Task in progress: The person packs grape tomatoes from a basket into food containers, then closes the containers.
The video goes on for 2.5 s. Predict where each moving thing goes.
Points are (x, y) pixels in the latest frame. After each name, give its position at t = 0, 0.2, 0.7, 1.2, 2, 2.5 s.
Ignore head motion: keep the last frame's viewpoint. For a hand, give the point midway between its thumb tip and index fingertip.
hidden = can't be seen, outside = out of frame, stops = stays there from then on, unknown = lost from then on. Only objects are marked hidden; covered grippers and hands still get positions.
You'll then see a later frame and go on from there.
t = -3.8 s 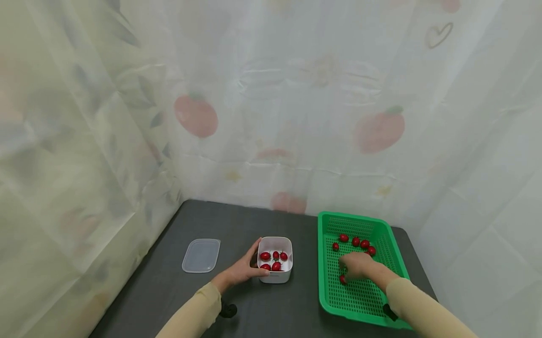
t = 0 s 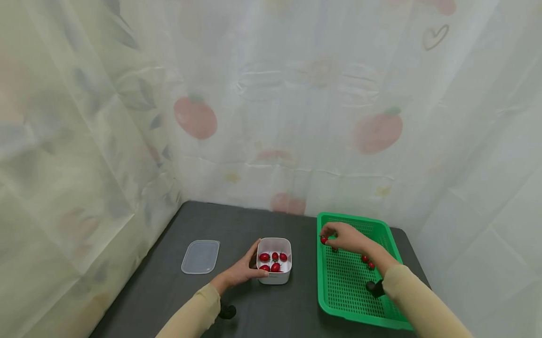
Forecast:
red grape tomato: (324, 239) (314, 238) (290, 238) (283, 245) (283, 257) (282, 267)
right hand: (318, 242) (307, 240) (284, 239) (276, 247) (275, 257) (279, 246)

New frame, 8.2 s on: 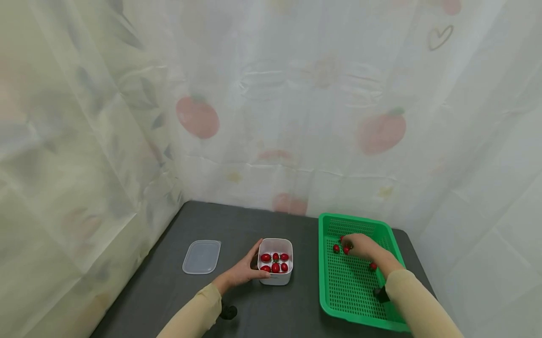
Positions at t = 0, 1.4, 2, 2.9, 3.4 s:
red grape tomato: (346, 250) (300, 239) (283, 243) (279, 259) (282, 263)
right hand: (340, 252) (291, 240) (276, 245) (266, 252) (273, 247)

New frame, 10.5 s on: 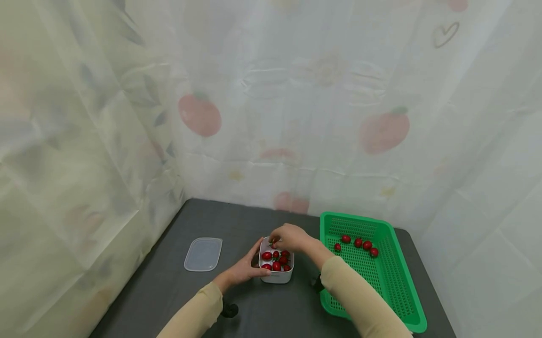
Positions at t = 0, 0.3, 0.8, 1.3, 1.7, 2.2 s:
red grape tomato: (274, 240) (272, 244) (271, 256) stops
right hand: (266, 245) (264, 250) (264, 253) (269, 245) (289, 233) unknown

